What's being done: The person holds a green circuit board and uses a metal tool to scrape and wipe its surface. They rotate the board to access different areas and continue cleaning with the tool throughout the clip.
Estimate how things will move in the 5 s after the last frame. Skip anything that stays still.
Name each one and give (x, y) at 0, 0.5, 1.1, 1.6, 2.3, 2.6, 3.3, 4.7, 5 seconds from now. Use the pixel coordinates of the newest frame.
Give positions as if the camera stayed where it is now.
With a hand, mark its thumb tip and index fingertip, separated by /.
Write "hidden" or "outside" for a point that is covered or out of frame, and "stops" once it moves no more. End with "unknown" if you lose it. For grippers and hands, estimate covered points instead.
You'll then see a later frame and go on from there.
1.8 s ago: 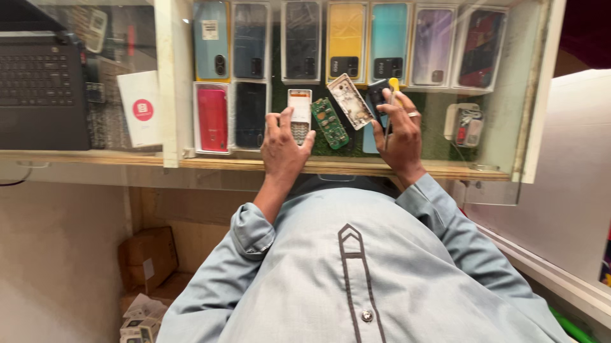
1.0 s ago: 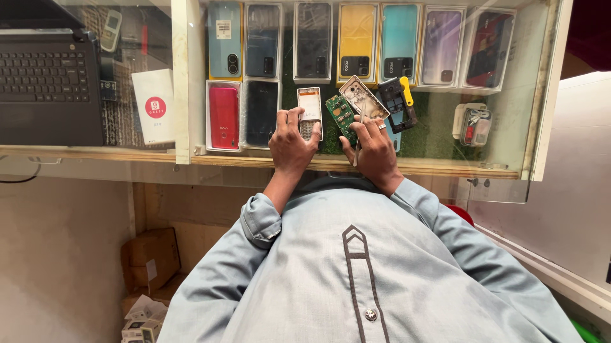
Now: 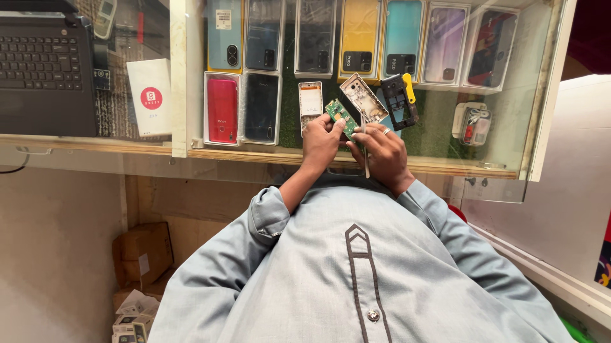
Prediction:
green circuit board: (343, 120) (348, 137) (356, 162) (341, 157) (370, 202) (362, 190) (360, 194) (363, 194) (359, 197)
metal tweezers: (366, 152) (404, 147) (428, 179) (418, 176) (432, 153) (458, 198) (428, 194) (426, 183) (428, 190)
left hand: (344, 119)/(346, 120) (335, 131)/(348, 130) (338, 161)/(355, 147) (345, 170)/(345, 152) (369, 187)/(383, 168) (356, 174)/(367, 155) (358, 175)/(371, 158) (365, 175)/(374, 167) (364, 176)/(372, 156)
right hand: (347, 142)/(354, 135) (388, 146)/(386, 139) (406, 188)/(407, 173) (397, 192)/(396, 162) (421, 150)/(404, 129) (443, 179)/(442, 160) (395, 187)/(404, 175) (406, 181)/(407, 171) (405, 192)/(407, 179)

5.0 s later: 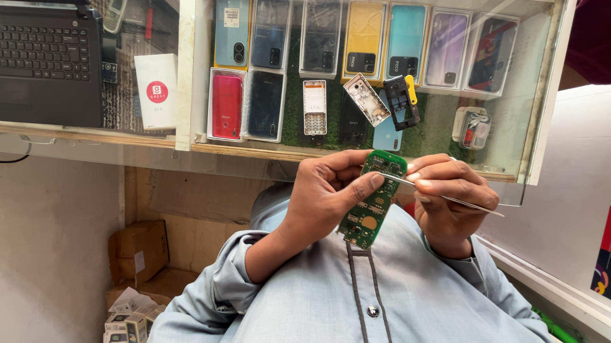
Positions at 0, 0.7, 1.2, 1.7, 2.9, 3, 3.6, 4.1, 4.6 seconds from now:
green circuit board: (371, 198) (307, 160) (319, 166) (329, 172) (376, 218) (376, 218) (372, 218) (366, 202) (365, 201)
metal tweezers: (441, 194) (397, 112) (406, 107) (421, 112) (448, 151) (449, 151) (445, 154) (442, 166) (431, 164)
left hand: (377, 178)/(385, 158) (305, 139)/(311, 125) (318, 146)/(323, 132) (329, 152)/(335, 139) (372, 198)/(387, 175) (372, 199)/(386, 174) (368, 190)/(387, 175) (365, 178)/(383, 161) (364, 176)/(385, 160)
right hand: (418, 195)/(420, 182) (378, 104)/(382, 99) (392, 97)/(390, 97) (411, 103)/(397, 101) (420, 172)/(414, 172) (419, 172)/(413, 172) (418, 170)/(414, 172) (410, 169)/(405, 159) (390, 177)/(402, 162)

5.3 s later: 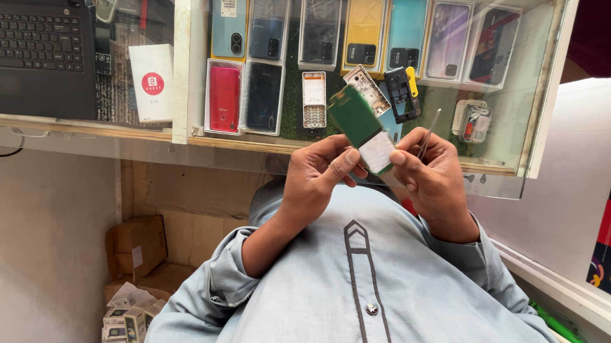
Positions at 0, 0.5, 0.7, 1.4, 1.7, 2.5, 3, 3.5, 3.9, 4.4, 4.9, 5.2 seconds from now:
green circuit board: (363, 129) (360, 138) (357, 141) (364, 151) (362, 154) (363, 151) (364, 150) (364, 150) (360, 149) (365, 145) (365, 143) (368, 139)
metal tweezers: (427, 139) (409, 148) (421, 156) hidden hidden (403, 173) (395, 158) (395, 197) (399, 166) (400, 188) (401, 156) (403, 175)
white keypad membrane sheet: (378, 152) (369, 166) (370, 167) (371, 181) (370, 184) (371, 180) (372, 178) (374, 180) (370, 178) stops
left hand: (351, 155)/(364, 147) (351, 164)/(373, 134) (354, 168)/(372, 130) (364, 183)/(377, 150) (365, 188)/(377, 148) (362, 184)/(376, 147) (364, 182)/(378, 145) (362, 180)/(378, 140) (362, 181)/(374, 141) (360, 174)/(378, 145) (361, 171)/(372, 139) (362, 168)/(376, 138)
right hand: (399, 153)/(401, 153) (386, 163)/(387, 167) (384, 165)/(390, 158) (378, 163)/(380, 154) (376, 165)/(377, 156) (373, 163)/(380, 153) (377, 156)/(384, 151) (374, 169)/(388, 165) (373, 162)/(377, 154) (379, 154)/(385, 160) (371, 162)/(376, 152) (375, 154)/(385, 156)

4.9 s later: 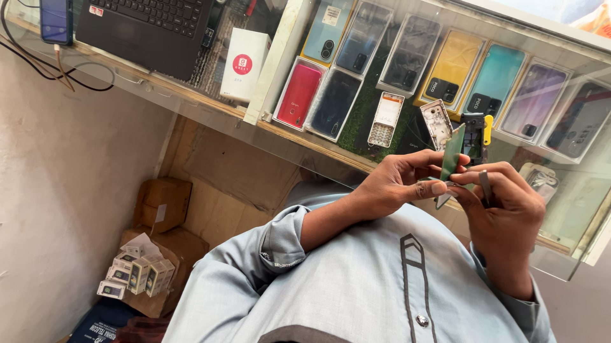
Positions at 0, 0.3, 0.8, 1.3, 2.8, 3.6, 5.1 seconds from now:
green circuit board: (451, 164) (456, 162) (464, 167) (460, 158) (439, 147) (442, 151) (434, 155)
metal tweezers: (485, 187) (481, 205) (475, 237) (480, 227) (486, 213) (488, 208) (488, 172)
white keypad membrane sheet: (444, 197) (448, 197) (454, 204) (458, 196) (456, 192) (457, 196) (458, 172)
left hand: (441, 188)/(457, 163) (446, 185)/(464, 163) (450, 180)/(480, 169) (447, 169)/(476, 157) (431, 166)/(456, 142) (439, 181)/(456, 152) (417, 154)/(453, 152)
right hand: (450, 184)/(459, 176) (456, 178)/(467, 182) (470, 194)/(477, 201) (468, 188)/(480, 195) (473, 192)/(481, 197) (466, 203)/(480, 205) (465, 165)/(464, 171)

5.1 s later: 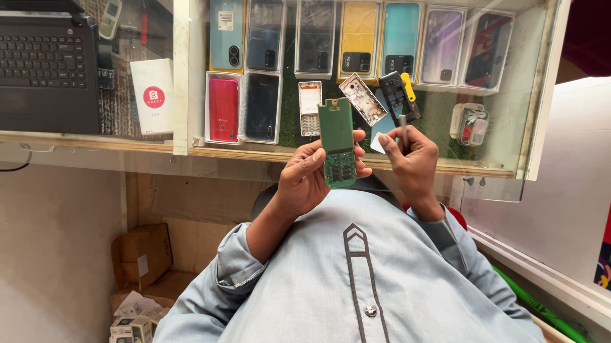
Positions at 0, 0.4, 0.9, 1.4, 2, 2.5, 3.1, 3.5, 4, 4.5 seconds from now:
green circuit board: (338, 143) (358, 159) (361, 170) (361, 168) (363, 172) (364, 172) (365, 171) (354, 149) (366, 167) (366, 171)
metal tweezers: (404, 134) (416, 129) (412, 122) (414, 123) (415, 120) (414, 120) (415, 127) (416, 132) (416, 138) (430, 164)
left hand: (320, 149)/(356, 133) (340, 164)/(371, 158) (344, 168)/(380, 166) (345, 167)/(380, 164) (348, 172)/(380, 168) (349, 173)/(381, 168) (351, 171)/(382, 167) (364, 170)/(352, 142) (359, 177)/(369, 169) (366, 180)/(370, 159)
right hand: (383, 135)/(385, 140) (380, 148)/(382, 129) (395, 125)/(385, 129) (391, 137)/(383, 132) (391, 140)/(388, 137) (390, 139)/(387, 138) (406, 123)/(396, 136) (393, 138)/(382, 142) (392, 151)/(387, 157) (387, 163)/(399, 160)

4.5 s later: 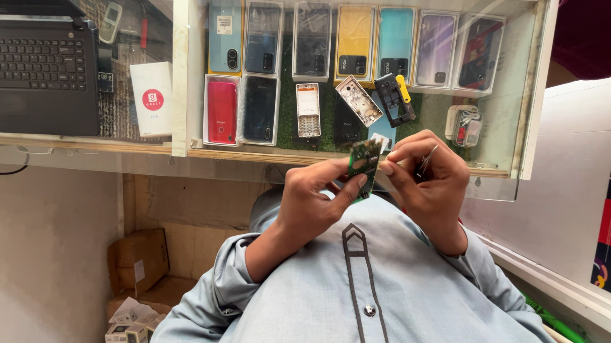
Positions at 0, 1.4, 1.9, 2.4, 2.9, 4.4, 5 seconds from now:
green circuit board: (363, 169) (376, 166) (371, 163) (371, 167) (361, 169) (376, 192) (377, 195)
metal tweezers: (426, 161) (425, 166) (420, 186) (421, 168) (437, 177) (415, 142) (410, 144)
left hand: (363, 178)/(367, 157) (366, 181)/(374, 158) (367, 179)/(370, 157) (366, 178)/(372, 155) (362, 178)/(363, 161) (360, 183)/(380, 182) (370, 197)/(385, 187)
right hand: (384, 161)/(395, 158) (381, 163)/(393, 159) (378, 161)/(390, 154) (377, 167)/(391, 165) (388, 167)/(400, 168) (400, 157)/(398, 168) (397, 161)/(394, 169)

